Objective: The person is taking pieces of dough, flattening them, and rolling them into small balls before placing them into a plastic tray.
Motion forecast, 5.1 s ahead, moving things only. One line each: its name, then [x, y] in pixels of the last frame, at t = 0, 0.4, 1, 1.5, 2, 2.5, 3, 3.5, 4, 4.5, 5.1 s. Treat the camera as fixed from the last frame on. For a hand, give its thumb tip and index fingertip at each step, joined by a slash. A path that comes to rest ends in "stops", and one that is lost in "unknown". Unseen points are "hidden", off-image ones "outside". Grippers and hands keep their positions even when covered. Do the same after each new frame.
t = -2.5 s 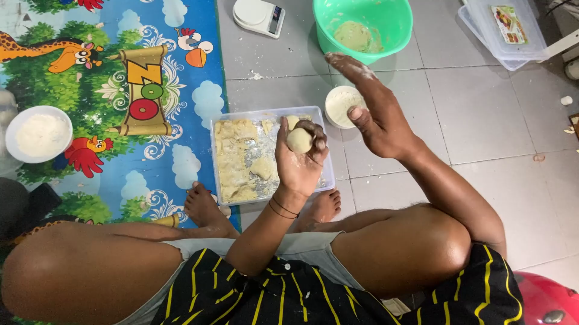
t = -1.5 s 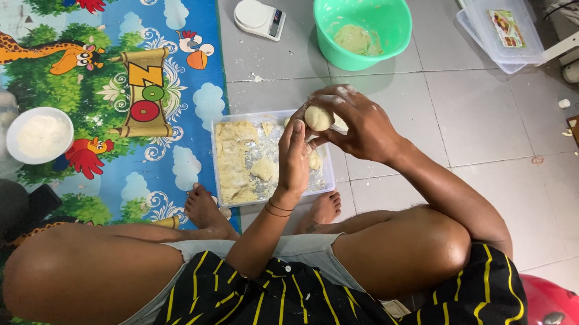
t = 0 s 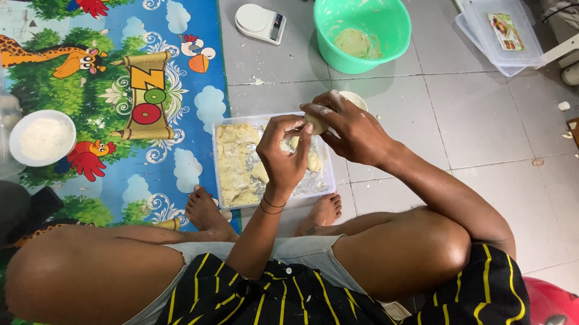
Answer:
smooth round dough ball: [315, 122] [315, 122] [313, 124] [314, 120] [312, 123] [309, 122] [297, 123] [291, 116] stops
left hand: [311, 124]/[306, 122] [310, 124]/[305, 120] [308, 125]/[304, 125] [307, 126]/[305, 123] [311, 125]/[304, 110] [287, 127]/[288, 107] [298, 122]/[302, 103] [284, 114]/[288, 95] [293, 118]/[290, 96] [301, 120]/[295, 100] [299, 121]/[285, 92]
right hand: [322, 129]/[303, 107] [321, 129]/[302, 107] [317, 132]/[299, 104] [319, 128]/[306, 98] [317, 128]/[307, 105] [307, 139]/[306, 108] [304, 145]/[297, 103] [310, 138]/[303, 100] [311, 137]/[305, 99] [312, 137]/[305, 100] [314, 136]/[310, 95]

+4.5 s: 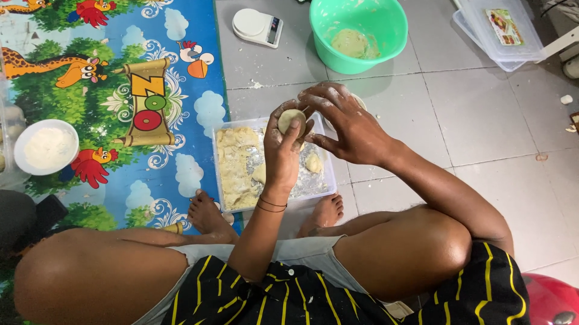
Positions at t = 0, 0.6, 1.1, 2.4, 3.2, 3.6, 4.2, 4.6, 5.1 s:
smooth round dough ball: [291, 122] [293, 118] [295, 116] [319, 112] hidden hidden hidden hidden hidden
left hand: [298, 120]/[293, 101] [296, 122]/[282, 93] [297, 124]/[287, 92] [277, 118]/[296, 99] [264, 127]/[300, 105] [289, 138]/[308, 127] [303, 158]/[294, 168] [238, 135]/[266, 94] [230, 134]/[261, 92]
right hand: [310, 137]/[301, 100] [311, 136]/[306, 96] [311, 132]/[305, 94] [317, 116]/[313, 115] [286, 182]/[264, 131] [291, 173]/[271, 118] [293, 176]/[271, 112] [288, 224]/[251, 194] [286, 193]/[266, 160]

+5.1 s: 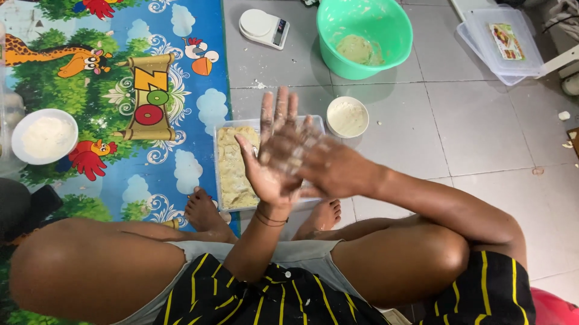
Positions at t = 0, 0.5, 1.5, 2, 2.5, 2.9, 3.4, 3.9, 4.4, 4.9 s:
smooth round dough ball: hidden hidden hidden hidden hidden hidden hidden hidden [309, 136] [311, 123]
left hand: [234, 135]/[267, 94] [250, 144]/[290, 119] [288, 190]/[324, 153] [282, 153]/[299, 127] [304, 202]/[307, 178] [278, 188]/[306, 155] [270, 170]/[280, 133] [255, 141]/[277, 103] [278, 134]/[306, 112] [262, 133]/[288, 109]
right hand: [288, 197]/[270, 162] [292, 188]/[271, 140] [293, 202]/[274, 139] [298, 218]/[266, 159] [294, 223]/[260, 166] [295, 243]/[252, 205] [290, 246]/[250, 204] [294, 208]/[263, 174] [346, 120]/[334, 89] [311, 142]/[303, 108]

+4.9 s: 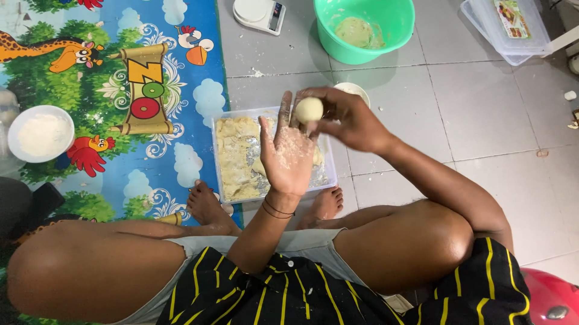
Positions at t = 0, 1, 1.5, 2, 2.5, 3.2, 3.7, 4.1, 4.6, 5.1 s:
smooth round dough ball: [309, 109] [329, 138] [316, 151] [326, 139] [326, 154] [320, 169] stops
rough lump of dough: [261, 165] [261, 165] [261, 165] [261, 165] [261, 165] [261, 165] [261, 165] [268, 161] [270, 163] [280, 123]
left hand: [259, 121]/[286, 95] [202, 116]/[213, 89] [195, 116]/[205, 90] [190, 118]/[198, 93] [186, 118]/[192, 97] [220, 99]/[223, 93] [274, 175]/[262, 158] [272, 171]/[260, 160] [268, 173]/[258, 161] [281, 128]/[272, 123]
right hand: [310, 130]/[301, 94] [337, 116]/[321, 127] [316, 148]/[311, 146] [318, 143]/[318, 136] [322, 160]/[324, 148] [321, 173]/[318, 161] [315, 181]/[313, 171] [305, 185]/[302, 175] [308, 182]/[304, 175] [336, 146]/[332, 137]

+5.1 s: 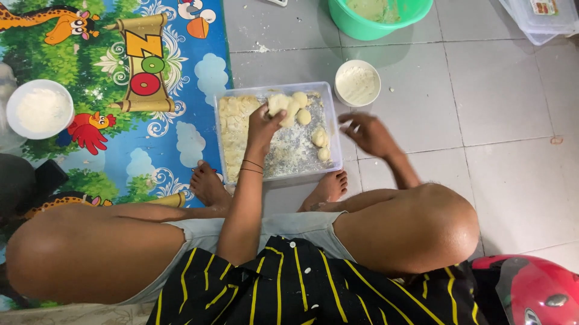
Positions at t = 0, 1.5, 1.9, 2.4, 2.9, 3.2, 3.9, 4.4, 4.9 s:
rough lump of dough: [282, 107] [257, 114] [270, 121] [289, 102] [280, 108] [285, 111] [287, 107] [279, 108] [279, 114]
left hand: [285, 110]/[277, 104] [286, 88]/[295, 71] [299, 97]/[304, 70] [314, 102]/[298, 73] [308, 101]/[301, 82] [302, 98]/[305, 83] [317, 104]/[303, 78] [301, 95]/[296, 74] [297, 97]/[289, 76]
right hand: [343, 130]/[340, 121] [325, 97]/[320, 78] [312, 111]/[314, 96] [323, 91]/[319, 55] [316, 98]/[316, 65] [318, 98]/[320, 78] [324, 81]/[321, 68] [319, 101]/[314, 69] [319, 109]/[310, 68]

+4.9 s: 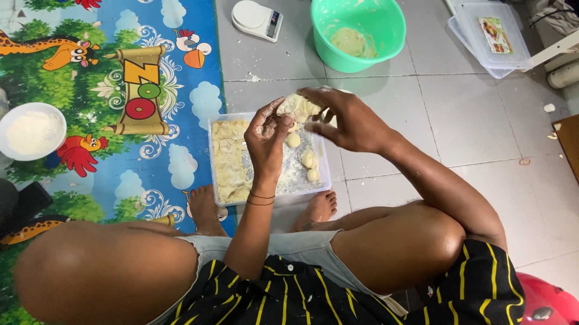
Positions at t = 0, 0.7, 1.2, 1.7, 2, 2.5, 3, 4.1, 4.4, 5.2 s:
rough lump of dough: [299, 108] [310, 113] [331, 105] [338, 112] [326, 89] [302, 111] [279, 145] [264, 143] [277, 113] [296, 108]
left hand: [290, 117]/[281, 99] [301, 118]/[296, 123] [298, 116]/[296, 111] [293, 115]/[293, 109] [292, 114]/[293, 109] [261, 109]/[292, 97] [256, 114]/[271, 142] [237, 110]/[253, 136] [257, 110]/[271, 99] [295, 115]/[301, 118]
right hand: [310, 126]/[302, 91] [291, 124]/[290, 95] [304, 113]/[310, 103] [311, 104]/[321, 116] [317, 107]/[318, 75] [308, 125]/[300, 84] [302, 128]/[298, 97] [301, 128]/[294, 101] [301, 127]/[295, 100] [304, 121]/[294, 96]

